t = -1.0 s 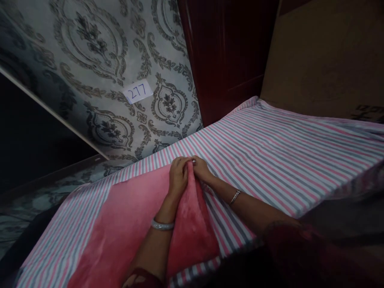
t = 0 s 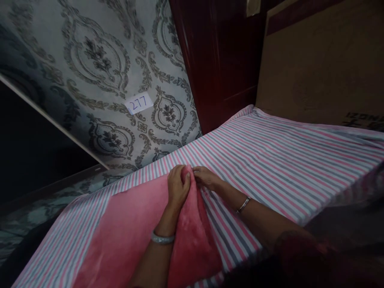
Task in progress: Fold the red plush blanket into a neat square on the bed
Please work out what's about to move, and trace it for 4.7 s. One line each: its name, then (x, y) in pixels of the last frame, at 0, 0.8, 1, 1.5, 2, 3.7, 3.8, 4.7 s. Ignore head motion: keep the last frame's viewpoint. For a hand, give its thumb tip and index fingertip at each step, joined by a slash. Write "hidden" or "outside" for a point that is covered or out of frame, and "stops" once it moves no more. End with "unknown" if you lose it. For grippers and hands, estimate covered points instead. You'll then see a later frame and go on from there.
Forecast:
red plush blanket: (150, 226) (149, 227) (150, 227) (148, 226) (149, 222) (155, 235) (153, 237) (160, 225)
left hand: (187, 173)/(186, 167) (193, 175)/(192, 168) (192, 174)/(192, 168) (192, 174)/(193, 166) (192, 175)/(191, 166) (98, 248)/(110, 242) (100, 249)/(108, 239) (102, 265)/(108, 248)

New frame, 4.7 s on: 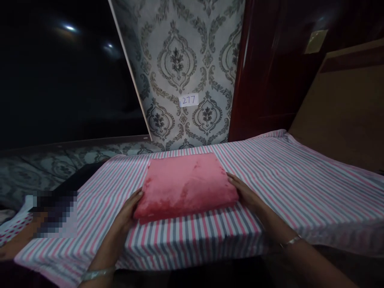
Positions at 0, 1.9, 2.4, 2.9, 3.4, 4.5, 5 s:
right hand: (227, 178)/(223, 174) (230, 196)/(229, 189) (231, 202)/(229, 194) (231, 199)/(227, 195) (231, 198)/(226, 195) (232, 196)/(229, 197) (230, 201)/(230, 194)

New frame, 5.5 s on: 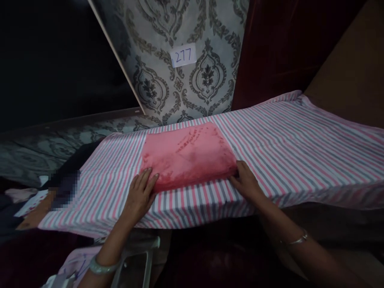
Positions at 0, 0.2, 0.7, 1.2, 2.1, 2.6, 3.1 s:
red plush blanket: (186, 156) (186, 157) (185, 159) (184, 157) (179, 131) (198, 172) (200, 174)
left hand: (154, 190)/(159, 174) (150, 188)/(159, 174) (150, 190)/(144, 174) (142, 177)/(137, 171) (106, 128)/(106, 114) (151, 140)/(150, 138) unknown
right hand: (230, 175)/(230, 169) (231, 174)/(231, 162) (229, 175)/(227, 158) (231, 173)/(224, 162) (256, 93)/(248, 78) (227, 119)/(223, 119) (220, 134)/(223, 131)

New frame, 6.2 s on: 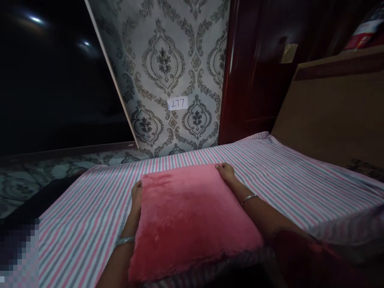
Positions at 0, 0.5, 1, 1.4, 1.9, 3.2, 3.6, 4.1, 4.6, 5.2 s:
red plush blanket: (189, 218) (190, 216) (194, 210) (198, 213) (198, 215) (197, 220) (196, 219) (193, 219) (192, 217) (191, 216)
left hand: (147, 182)/(147, 187) (156, 186)/(153, 187) unknown
right hand: (216, 164)/(218, 168) (223, 174)/(226, 180) (228, 183)/(230, 187) (242, 199)/(243, 204) (260, 229)/(255, 226) (258, 227)/(248, 225) (253, 206)/(251, 213) (215, 165)/(217, 168) (216, 166)/(218, 173) (216, 167)/(216, 172)

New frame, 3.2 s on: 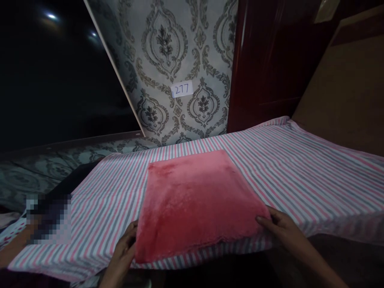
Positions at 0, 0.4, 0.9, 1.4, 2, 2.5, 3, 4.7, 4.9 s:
left hand: (145, 239)/(149, 230) (150, 224)/(151, 215) (161, 172)/(156, 172) (156, 167)/(154, 170) (158, 167)/(156, 171) (161, 177)/(158, 176) (158, 196)/(160, 188) unknown
right hand: (255, 214)/(247, 212) (252, 195)/(250, 201) (218, 153)/(220, 156) (220, 154)/(222, 161) (221, 155)/(220, 160) (219, 158)/(220, 160) (225, 166)/(227, 162) (252, 208)/(251, 192) (253, 209)/(250, 193)

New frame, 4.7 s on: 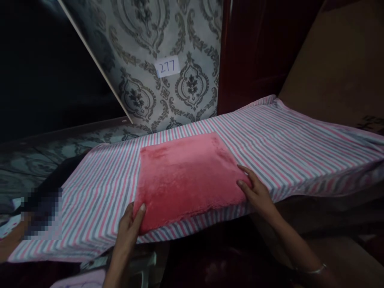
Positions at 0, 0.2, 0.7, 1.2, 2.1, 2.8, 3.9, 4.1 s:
red plush blanket: (186, 178) (184, 180) (184, 182) (188, 181) (185, 151) (188, 170) (183, 167) (185, 167)
right hand: (237, 180)/(237, 167) (238, 181)/(236, 167) (227, 146)/(225, 143) (210, 143)/(210, 145) (223, 141)/(220, 138) (240, 177)/(241, 176) (241, 169)/(242, 173) (239, 173)/(241, 178)

